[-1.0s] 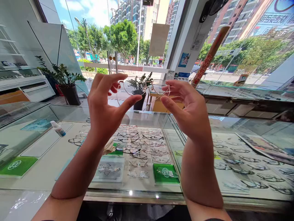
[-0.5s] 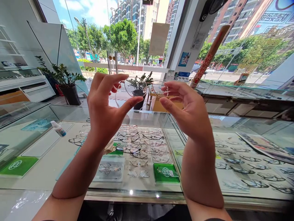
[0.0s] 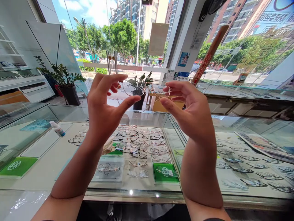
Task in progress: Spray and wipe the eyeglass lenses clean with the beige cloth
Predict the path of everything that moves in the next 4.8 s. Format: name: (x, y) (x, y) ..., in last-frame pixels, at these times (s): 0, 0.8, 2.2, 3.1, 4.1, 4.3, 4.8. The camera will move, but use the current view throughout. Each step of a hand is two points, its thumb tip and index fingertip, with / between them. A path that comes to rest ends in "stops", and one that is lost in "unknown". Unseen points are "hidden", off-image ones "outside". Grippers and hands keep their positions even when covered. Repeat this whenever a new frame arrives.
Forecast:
left hand: (142, 100)/(128, 78) (144, 100)/(131, 79) (146, 103)/(133, 80) (143, 100)/(132, 81) (138, 98)/(126, 81) stops
right hand: (159, 99)/(164, 86) (159, 100)/(163, 89) (157, 102)/(162, 92) (157, 101)/(163, 92) (152, 101)/(161, 87) stops

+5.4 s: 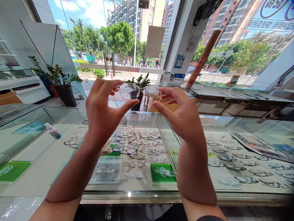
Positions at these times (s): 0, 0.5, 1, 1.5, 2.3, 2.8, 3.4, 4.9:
thin rose-gold metal eyeglasses: (140, 93) (139, 86) (139, 87) (137, 85) (139, 85) (137, 86) (139, 87) (134, 90)
left hand: (140, 100)/(125, 84) (133, 93)/(118, 73) (132, 95)/(117, 73) (132, 95)/(115, 74) (135, 100)/(112, 76) (133, 99)/(110, 76) (135, 97)/(115, 77) (130, 93)/(115, 77)
right hand: (153, 102)/(156, 90) (151, 96)/(157, 78) (152, 96)/(157, 78) (161, 91)/(159, 79) (168, 87)/(164, 82) (166, 89)/(163, 86) (168, 85)/(161, 82) (154, 90)/(154, 90)

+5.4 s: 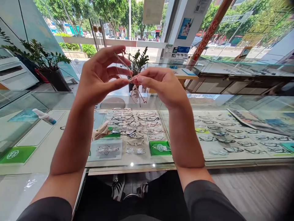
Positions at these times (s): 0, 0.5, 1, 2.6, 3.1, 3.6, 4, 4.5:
thin rose-gold metal eyeglasses: (134, 86) (138, 77) (136, 75) hidden hidden hidden hidden hidden
left hand: (127, 66)/(121, 51) (131, 75)/(120, 54) (144, 74)/(138, 83) unknown
right hand: (135, 76)/(136, 82) (136, 73)/(136, 79) (138, 75)/(136, 77) (165, 74)/(177, 83) (169, 75)/(189, 83) (168, 75)/(182, 83) (149, 78)/(164, 88) (140, 89)/(148, 92)

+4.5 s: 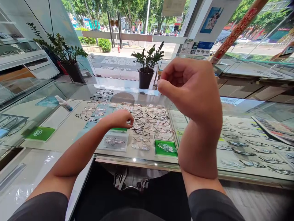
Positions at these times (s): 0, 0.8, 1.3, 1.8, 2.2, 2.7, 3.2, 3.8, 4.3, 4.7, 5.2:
black-framed eyeglasses: (135, 128) (135, 97) (151, 69) (153, 71) (155, 74) (154, 76) (150, 69) (147, 62) (139, 53) (146, 61) (148, 62)
left hand: (130, 126)/(130, 127) (139, 96)/(131, 99) (154, 70)/(143, 76) (158, 71)/(144, 79) (160, 74)/(146, 81) (156, 77)/(147, 82) (150, 68)/(143, 74) (146, 60)/(138, 67) (137, 56)/(132, 62) (145, 62)/(136, 68) (147, 59)/(139, 68)
right hand: (154, 83)/(163, 88) (164, 78)/(173, 82) (168, 79)/(172, 80) (157, 83)/(161, 85) (156, 83)/(161, 84) (152, 88)/(160, 86) (157, 73)/(167, 78) (172, 67)/(177, 72) (144, 91)/(146, 92) (159, 76)/(161, 78) (158, 79)/(160, 80)

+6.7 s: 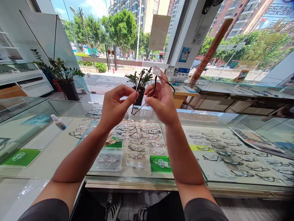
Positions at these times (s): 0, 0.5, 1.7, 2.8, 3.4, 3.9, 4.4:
black-framed eyeglasses: (142, 91) (124, 78) (142, 92) (152, 110) (154, 110) (146, 114) (133, 122)
small spray bottle: (58, 122) (58, 122) hidden (52, 121) (59, 110) (116, 119) (116, 123)
left hand: (141, 94)/(136, 97) (122, 80)/(119, 84) (139, 94)/(134, 97) (65, 115)/(52, 114) (65, 113)/(61, 108) (111, 103)/(119, 121) (116, 111)/(119, 126)
right hand: (142, 97)/(147, 71) (142, 100)/(144, 99) (131, 103)/(129, 101) (142, 117)/(140, 113) (145, 114)/(142, 111) (139, 116)/(136, 117) (132, 122)/(130, 128)

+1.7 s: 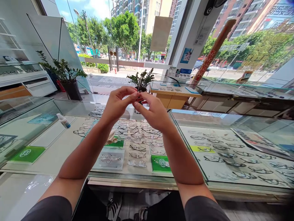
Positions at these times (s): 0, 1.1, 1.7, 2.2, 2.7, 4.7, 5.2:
black-framed eyeglasses: (143, 92) (153, 109) (155, 110) (148, 113) (134, 121) (138, 121) (139, 121)
small spray bottle: hidden (56, 120) (63, 110) (118, 118) (118, 122) (73, 106) (70, 116)
left hand: (141, 94)/(136, 97) (69, 114)/(57, 113) (69, 113)/(65, 108) (113, 102)/(121, 120) (118, 110)/(121, 126) (77, 107)/(77, 104) (87, 107)/(84, 105)
right hand: (133, 103)/(131, 101) (143, 116)/(142, 112) (146, 113)/(143, 110) (141, 115)/(137, 117) (133, 121)/(131, 127) (138, 116)/(133, 120) (139, 115)/(135, 120)

